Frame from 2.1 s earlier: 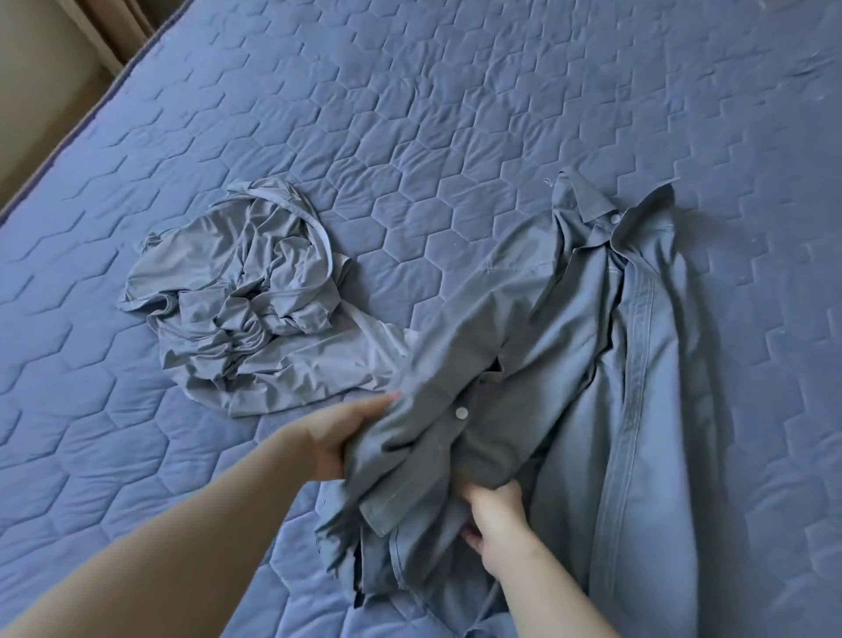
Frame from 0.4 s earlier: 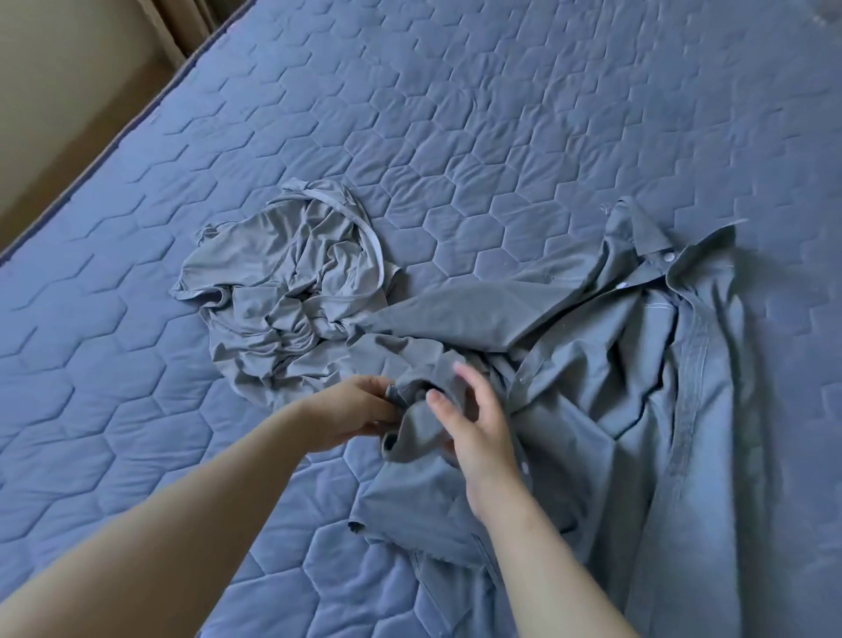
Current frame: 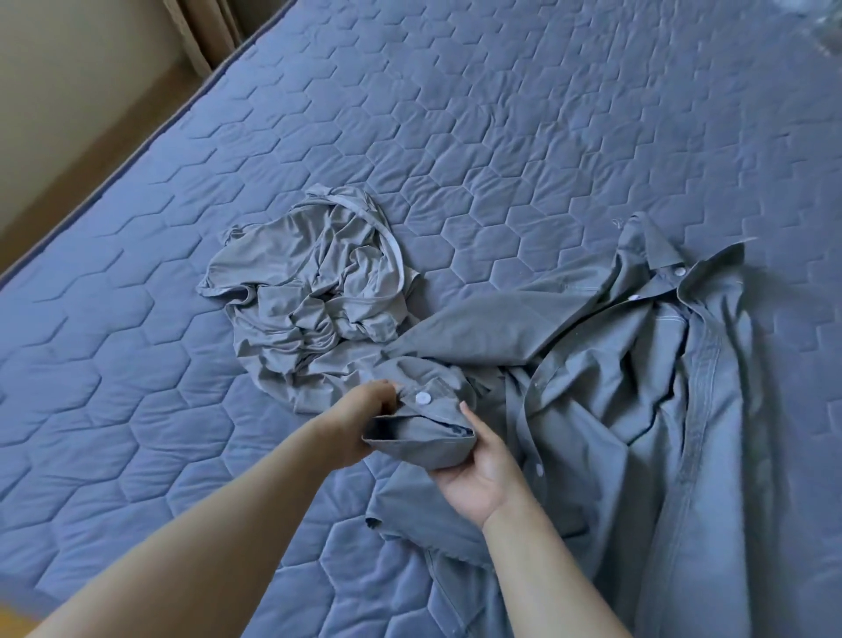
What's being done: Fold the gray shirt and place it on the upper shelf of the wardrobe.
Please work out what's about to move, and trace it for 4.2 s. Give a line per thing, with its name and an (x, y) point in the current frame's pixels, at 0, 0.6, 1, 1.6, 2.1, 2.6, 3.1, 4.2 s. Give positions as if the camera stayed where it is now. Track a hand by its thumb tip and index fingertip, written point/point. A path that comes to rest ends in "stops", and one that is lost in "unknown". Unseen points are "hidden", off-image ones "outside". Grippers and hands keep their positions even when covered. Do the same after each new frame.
gray button-up shirt: (605, 434) (601, 422) (607, 435) (601, 449) (595, 462) (595, 501) (591, 487) (590, 491)
left hand: (402, 397)/(404, 401) (192, 204)/(225, 206) (417, 424)/(419, 406) (374, 494)/(387, 486) (339, 535)/(355, 553) outside (443, 511)/(443, 484) (446, 574)/(441, 535)
right hand: (453, 397)/(417, 400) (425, 397)/(421, 389) (499, 468)/(494, 456) (491, 609)/(532, 545) outside outside (532, 552)/(542, 576) (579, 610)/(612, 594)

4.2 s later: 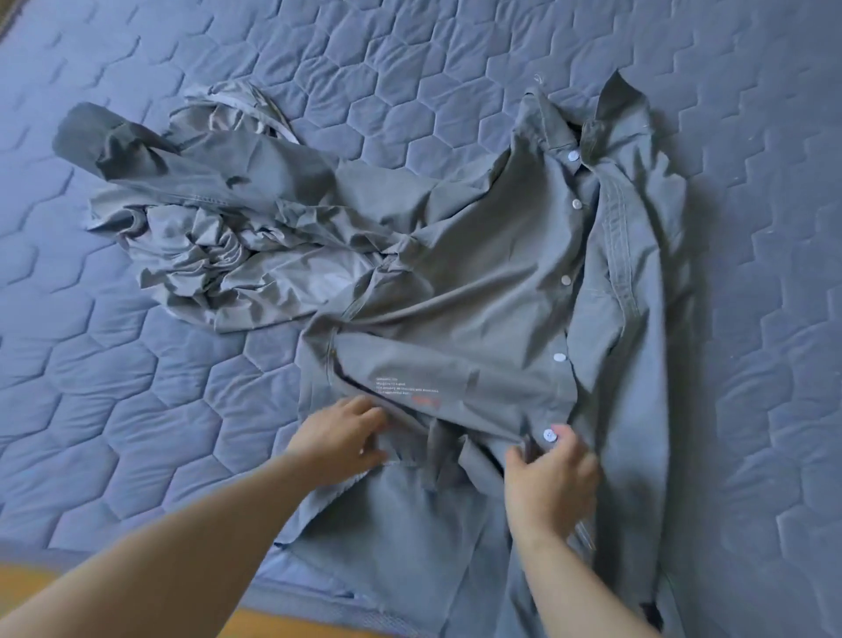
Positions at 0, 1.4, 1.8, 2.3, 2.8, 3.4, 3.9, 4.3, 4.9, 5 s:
gray button-up shirt: (513, 349) (500, 359) (524, 352) (559, 358) (550, 347) (580, 364) (579, 360) (573, 360) (539, 374) (536, 374)
left hand: (386, 449)/(381, 419) (437, 360)/(450, 366) (535, 316)/(567, 315) (612, 251)/(592, 243) (600, 234)/(593, 252) (641, 242)/(618, 266) (587, 279)/(603, 275) (580, 273)/(565, 266) (571, 525)/(578, 471) (545, 514)/(575, 478)
right hand: (511, 454)/(542, 435) (546, 417)/(541, 405) (617, 357)/(632, 334) (629, 337)/(636, 342) (649, 344)/(671, 343) (788, 303)/(817, 300) (663, 369)/(671, 374) (650, 363)/(659, 369) (625, 574)/(646, 562) (594, 617)/(634, 551)

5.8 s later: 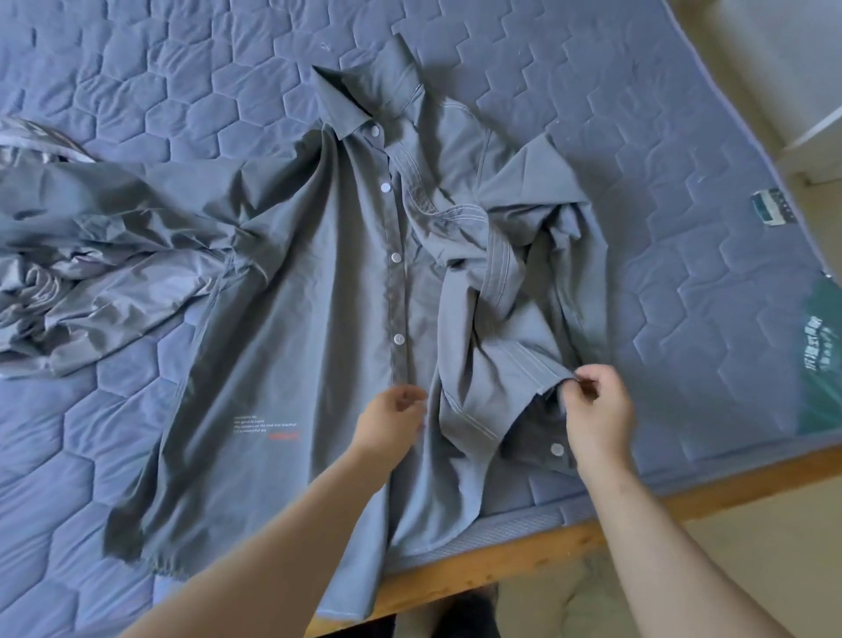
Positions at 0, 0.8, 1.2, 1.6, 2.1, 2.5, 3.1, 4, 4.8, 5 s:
gray button-up shirt: (388, 309) (402, 307) (413, 310) (422, 337) (418, 342) (412, 329) (408, 278) (442, 269) (431, 275) (459, 235)
left hand: (422, 406)/(432, 401) (517, 329)/(524, 313) (443, 416)/(466, 378) (382, 537)/(410, 510) (408, 451)/(394, 428) (385, 269)/(402, 259) (392, 147)/(384, 129) (548, 158)/(537, 163) (549, 214)/(534, 187) (574, 165)/(547, 152)
right hand: (572, 377)/(570, 368) (466, 412)/(535, 364) (633, 481)/(649, 464) (635, 574)/(610, 534) (592, 486)/(582, 469) (519, 288)/(513, 282) (514, 243)/(511, 237) (649, 194)/(653, 179) (645, 267)/(653, 255) (724, 160)/(740, 134)

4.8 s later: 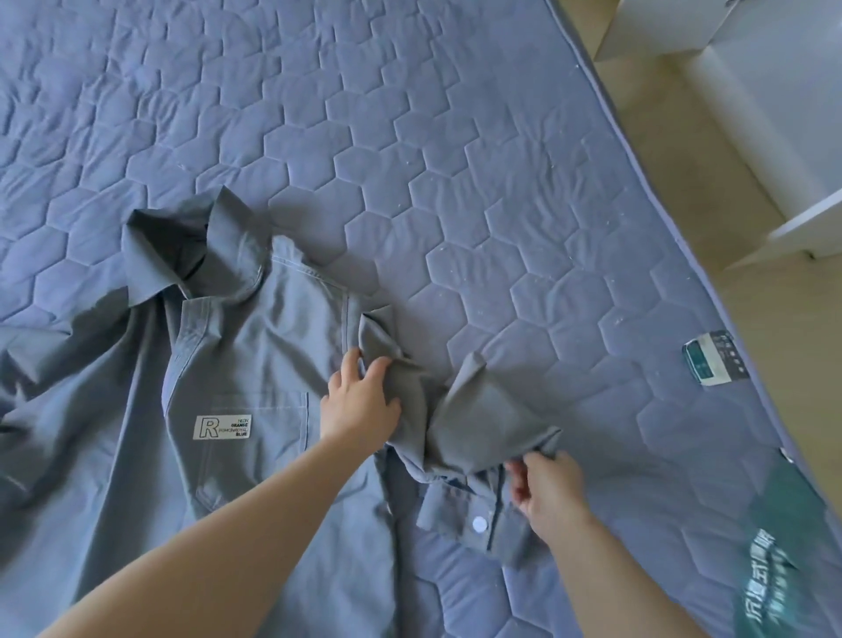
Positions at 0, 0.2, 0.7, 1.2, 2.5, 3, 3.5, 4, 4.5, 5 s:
gray button-up shirt: (210, 493) (197, 484) (235, 449) (277, 401) (218, 474) (206, 449) (202, 438) (206, 432) (200, 426) (210, 438)
left hand: (393, 392)/(385, 348) (415, 339)/(393, 312) (508, 343)/(507, 316) (538, 337)/(534, 335) (155, 314)/(166, 328) (152, 279)/(142, 282) (160, 288)/(154, 279) (146, 219)/(143, 221) (167, 187)/(153, 169) (178, 289)/(183, 274)
right hand: (521, 459)/(526, 450) (600, 347)/(612, 323) (776, 377)/(793, 364) (747, 392)/(732, 382) (309, 320)/(299, 317) (226, 271)/(218, 243) (198, 264)/(192, 236) (209, 233)/(228, 225) (229, 204)/(229, 207) (232, 256)/(234, 257)

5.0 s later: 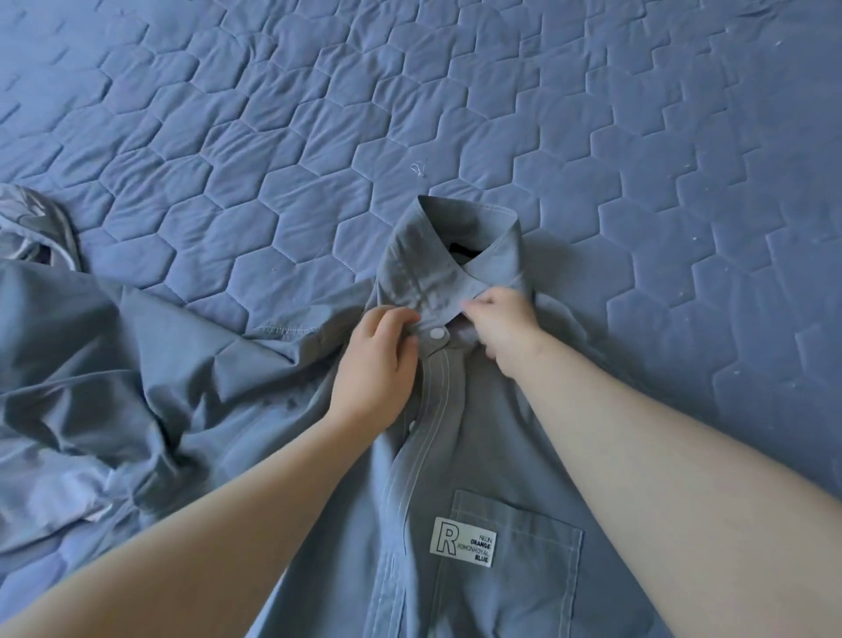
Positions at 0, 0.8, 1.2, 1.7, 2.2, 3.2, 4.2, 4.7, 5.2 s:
gray button-up shirt: (395, 546) (396, 550) (396, 546) (403, 538) (408, 536) (409, 538) outside outside outside
left hand: (405, 336)/(410, 316) (395, 313)/(393, 301) (413, 319)/(425, 292) (448, 293)/(447, 263) (429, 375)/(420, 366) (412, 400)/(411, 372) outside outside outside
right hand: (462, 303)/(472, 311) (458, 293)/(442, 261) (460, 288)/(465, 289) (543, 247)/(536, 251) (446, 257)/(458, 225) (488, 241)/(485, 243) (381, 563)/(401, 524) outside outside

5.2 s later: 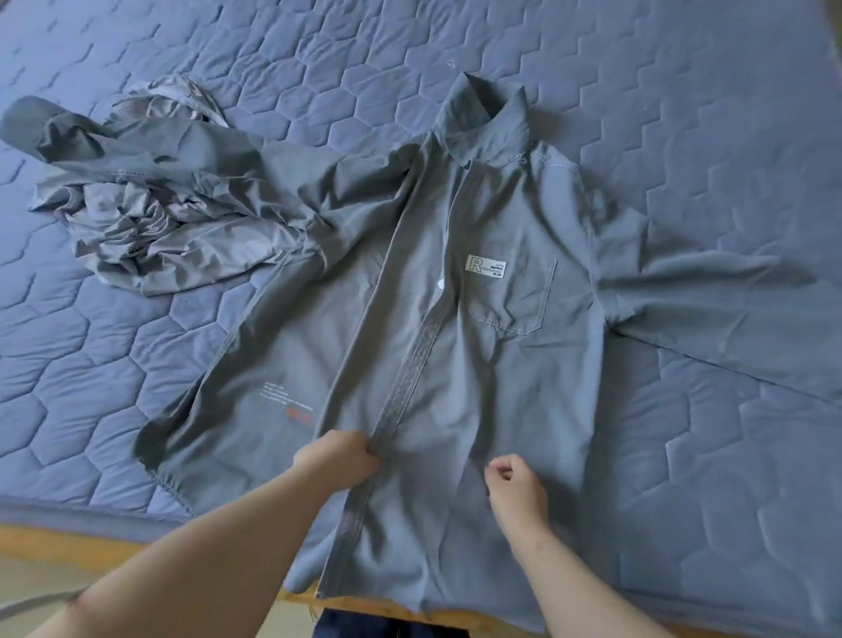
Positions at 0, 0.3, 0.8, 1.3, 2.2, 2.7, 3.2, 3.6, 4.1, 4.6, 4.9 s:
gray button-up shirt: (421, 342) (442, 327) (493, 316) (450, 328) (430, 326) (435, 295) (431, 308) (418, 297) (399, 285) (371, 252) (328, 240)
left hand: (367, 460)/(362, 467) (501, 362)/(496, 367) (624, 332)/(622, 327) (442, 218)/(460, 231) (422, 196)/(362, 196) (358, 182)/(357, 176) (346, 192)/(348, 181) (274, 209)/(282, 210) (189, 185)/(183, 185) (94, 127)/(112, 124) (162, 57)/(175, 57)
right hand: (485, 470)/(482, 472) (611, 409)/(612, 409) (827, 351)/(804, 359) (545, 339)/(530, 326) (414, 282)/(410, 274) (457, 229)/(463, 237) (475, 235)/(493, 208) (469, 222)/(493, 197) (325, 228)/(336, 200) (323, 237)/(337, 206) (339, 171)/(365, 162)

